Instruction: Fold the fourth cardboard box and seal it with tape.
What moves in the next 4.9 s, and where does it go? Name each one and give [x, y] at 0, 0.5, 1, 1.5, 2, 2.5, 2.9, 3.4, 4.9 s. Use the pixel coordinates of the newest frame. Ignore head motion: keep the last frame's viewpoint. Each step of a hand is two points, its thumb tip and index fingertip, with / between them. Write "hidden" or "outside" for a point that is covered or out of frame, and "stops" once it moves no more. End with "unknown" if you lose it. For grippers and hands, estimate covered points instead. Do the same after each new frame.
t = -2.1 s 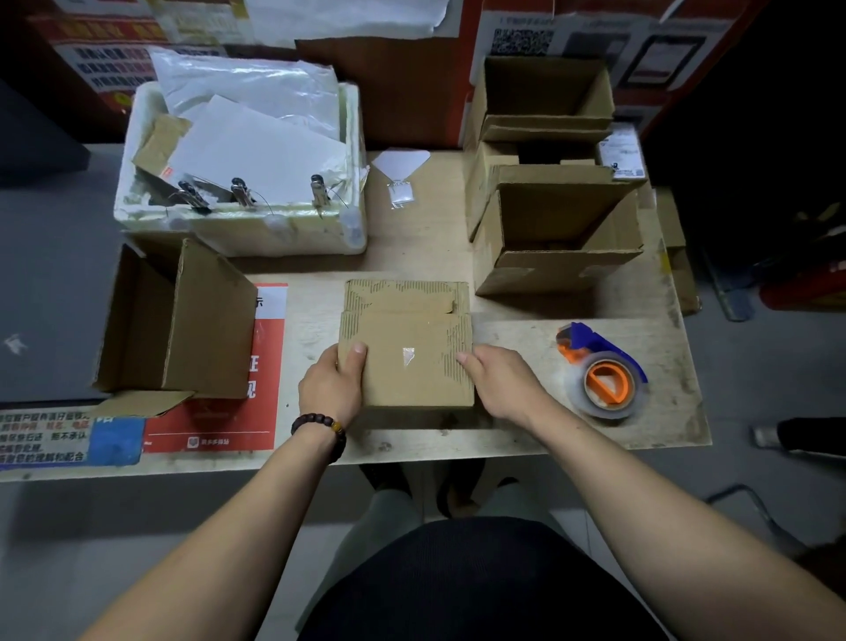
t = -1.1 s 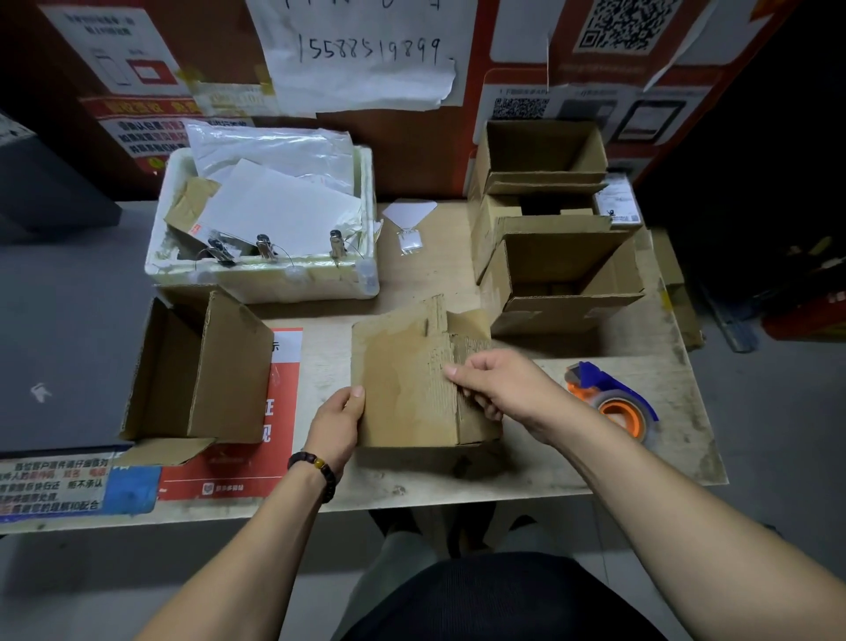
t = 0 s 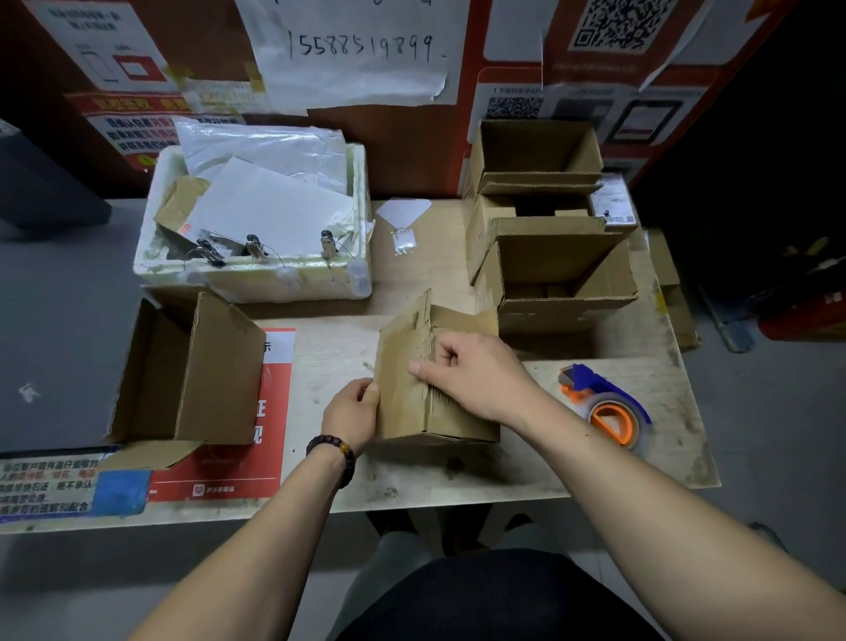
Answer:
small brown cardboard box: [431, 373] [383, 394] [391, 394] [393, 394] [397, 398] [397, 398] [397, 398] [397, 398] [394, 392]
blue and orange tape dispenser: [607, 411] [607, 411] [591, 409] [510, 407] [509, 393] [553, 395] [530, 423] stops
left hand: [374, 380]/[380, 383] [352, 391]/[320, 383] [358, 392]/[324, 385] [368, 383]/[329, 365] [462, 359]/[464, 380] [409, 345]/[414, 360] [490, 351]/[488, 368] [434, 340]/[437, 354] [393, 384]/[327, 368]
right hand: [412, 357]/[451, 373] [441, 401]/[450, 421] [596, 397]/[597, 388] [505, 405]/[515, 359] [524, 415]/[508, 346] [582, 408]/[554, 350] [542, 413]/[520, 374] [469, 378]/[475, 377] [467, 371]/[466, 382]

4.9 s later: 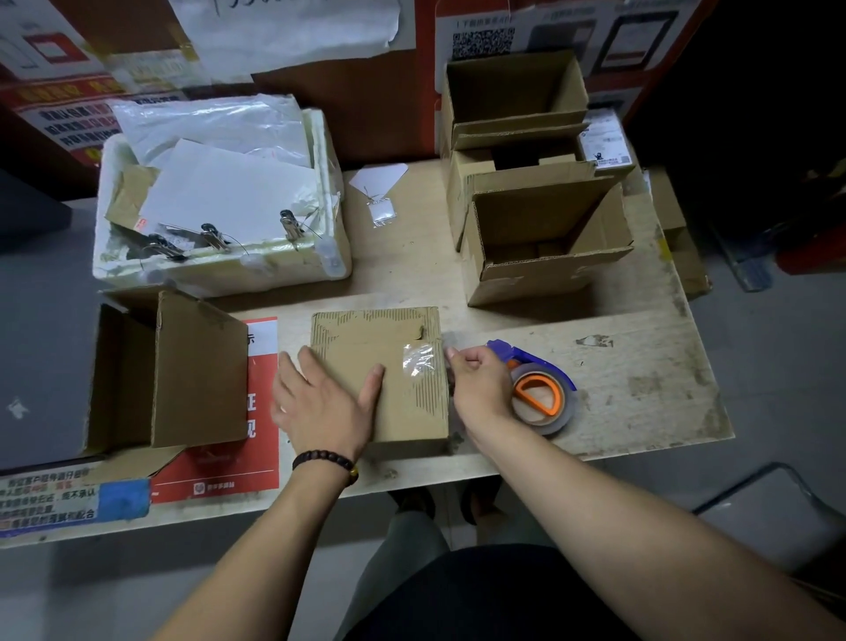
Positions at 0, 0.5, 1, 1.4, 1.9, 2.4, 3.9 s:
small brown cardboard box: [379, 375] [378, 376] [375, 378] [367, 382] [367, 382] [368, 381] [361, 377]
blue and orange tape dispenser: [533, 387] [533, 387] [533, 387] [533, 387] [533, 387] [533, 387] [487, 366]
left hand: [378, 367]/[307, 357] [378, 369]/[305, 358] [375, 367]/[307, 361] [436, 339]/[337, 331] [418, 334]/[349, 330] [399, 354]/[364, 329] [442, 350]/[442, 393]
right hand: [455, 346]/[456, 357] [462, 358]/[459, 349] [436, 356]/[427, 357] [434, 374]/[427, 353] [431, 372]/[426, 344] [433, 375]/[425, 375] [498, 391]/[475, 321]

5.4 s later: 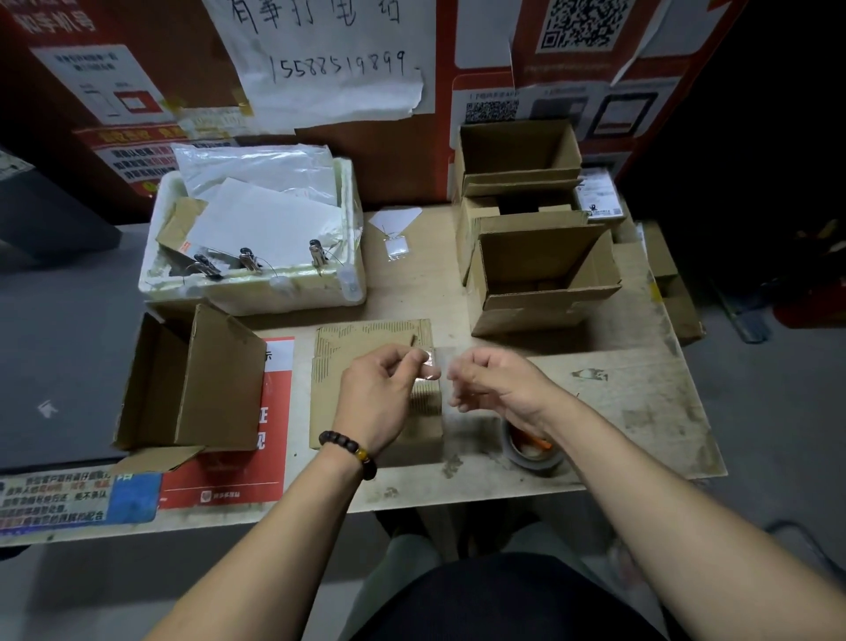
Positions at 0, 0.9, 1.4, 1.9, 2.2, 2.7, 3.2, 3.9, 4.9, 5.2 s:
blue and orange tape dispenser: [533, 440] [533, 440] [533, 440] [533, 440] [533, 440] [533, 440] [533, 440] [519, 420] [495, 392] [531, 388]
left hand: [417, 350]/[429, 363] [412, 379]/[406, 396] [431, 375]/[370, 362] [418, 375]/[374, 365] [399, 385]/[367, 358] [398, 386]/[367, 360] [388, 389]/[373, 360] [402, 389]/[372, 363] [440, 372]/[443, 385] [404, 351]/[408, 366]
right hand: [449, 364]/[447, 377] [453, 375]/[452, 385] [449, 378]/[447, 385] [445, 379]/[438, 387] [444, 380]/[438, 388] [419, 408]/[428, 371] [430, 382]/[441, 403] [524, 416]/[516, 388] [517, 414]/[491, 342] [560, 403]/[529, 339]

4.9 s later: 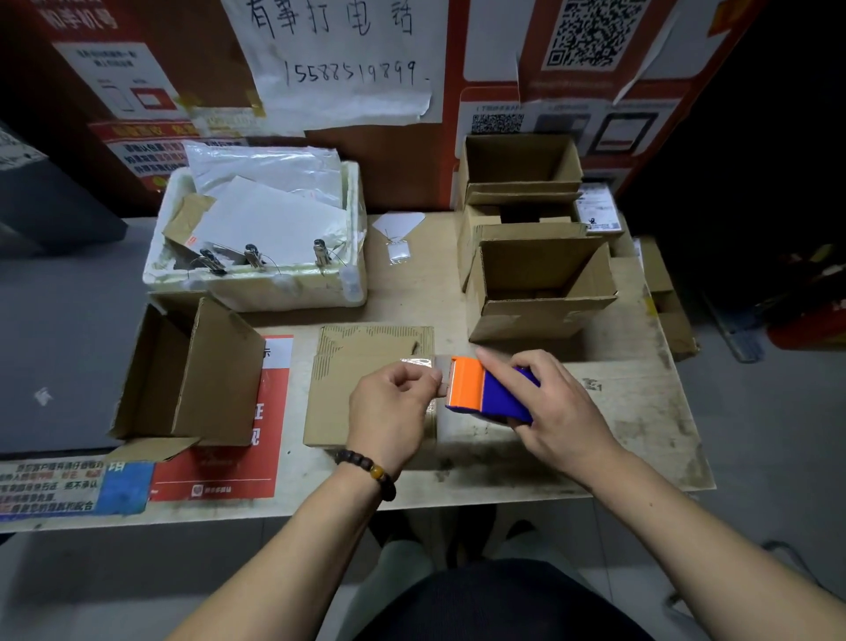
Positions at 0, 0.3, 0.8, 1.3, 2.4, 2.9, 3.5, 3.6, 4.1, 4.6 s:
blue and orange tape dispenser: [492, 393] [526, 391] [517, 428] [500, 421] stops
left hand: [438, 373]/[440, 385] [404, 350]/[407, 365] [451, 347]/[453, 361] [408, 375]/[404, 384] [406, 411]/[373, 412] [398, 406]/[356, 387] [379, 408]/[353, 386] stops
right hand: [512, 418]/[489, 345] [555, 409]/[527, 344] [523, 422]/[504, 396] [432, 404]/[445, 400] [444, 412]/[441, 430] [439, 418]/[433, 428] [415, 408]/[444, 441] [409, 404]/[441, 430] [422, 405]/[438, 431] [421, 383]/[435, 402]

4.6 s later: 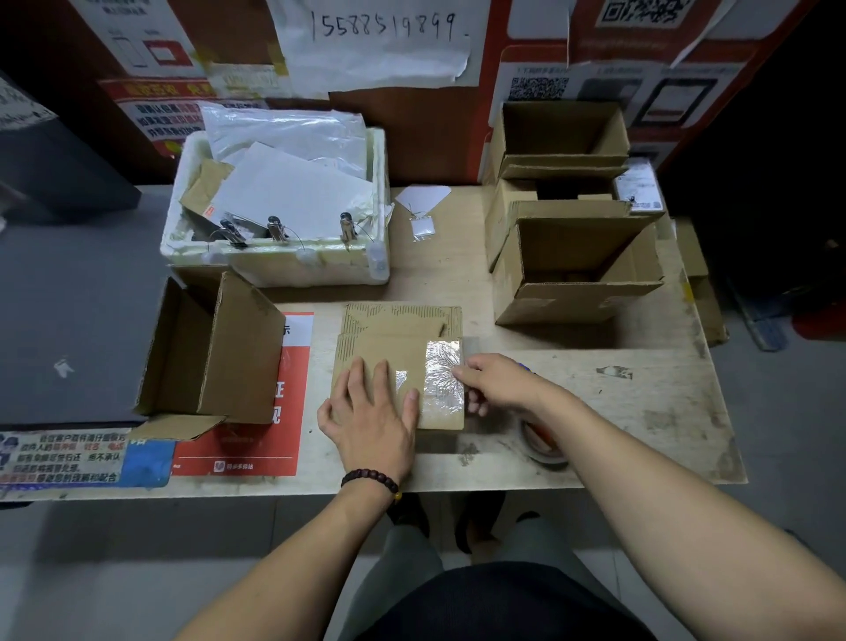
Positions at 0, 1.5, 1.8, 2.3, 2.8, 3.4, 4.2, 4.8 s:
small brown cardboard box: [399, 367] [396, 341] [418, 319] [442, 337] [449, 354] [444, 354] stops
left hand: [406, 392]/[379, 371] [362, 389]/[363, 381] [399, 364]/[365, 324] [460, 403]/[411, 340] [417, 362]/[403, 382] [419, 357]/[400, 391] [422, 333]/[397, 361] [410, 295]/[400, 330]
right hand: [448, 367]/[462, 386] [475, 368]/[470, 334] [500, 365]/[500, 353] [458, 352]/[454, 329] [481, 362]/[479, 334] [473, 343]/[480, 333] [471, 349]/[477, 339] [471, 348]/[473, 338]

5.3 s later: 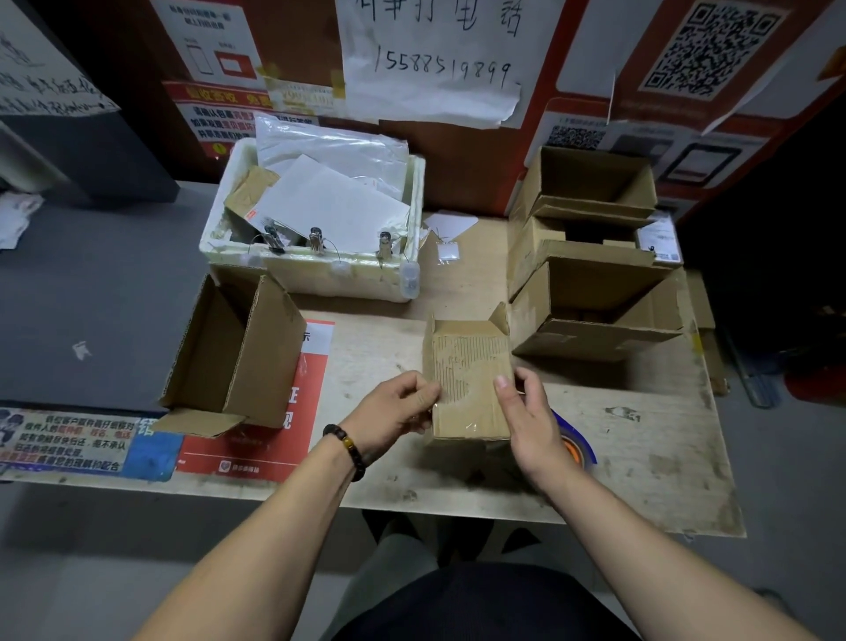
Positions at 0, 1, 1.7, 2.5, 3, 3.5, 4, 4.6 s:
small brown cardboard box: [469, 381] [471, 384] [456, 385] [428, 383] [433, 385] [444, 389] stops
blue and orange tape dispenser: [570, 447] [570, 447] [570, 447] [564, 453] [551, 430] [596, 403] [595, 410] [572, 411]
left hand: [438, 389]/[429, 403] [465, 392]/[437, 379] [435, 378]/[424, 359] [451, 355]/[444, 314] [455, 355]/[444, 313] [523, 369]/[518, 383] [468, 358]/[465, 373] [536, 362]/[524, 379]
right hand: [500, 374]/[501, 364] [500, 381]/[500, 371] [487, 384]/[503, 358] [566, 416]/[554, 396] [540, 426]/[558, 396] [559, 425]/[579, 347] [595, 419]/[586, 361] [557, 402]/[553, 355]

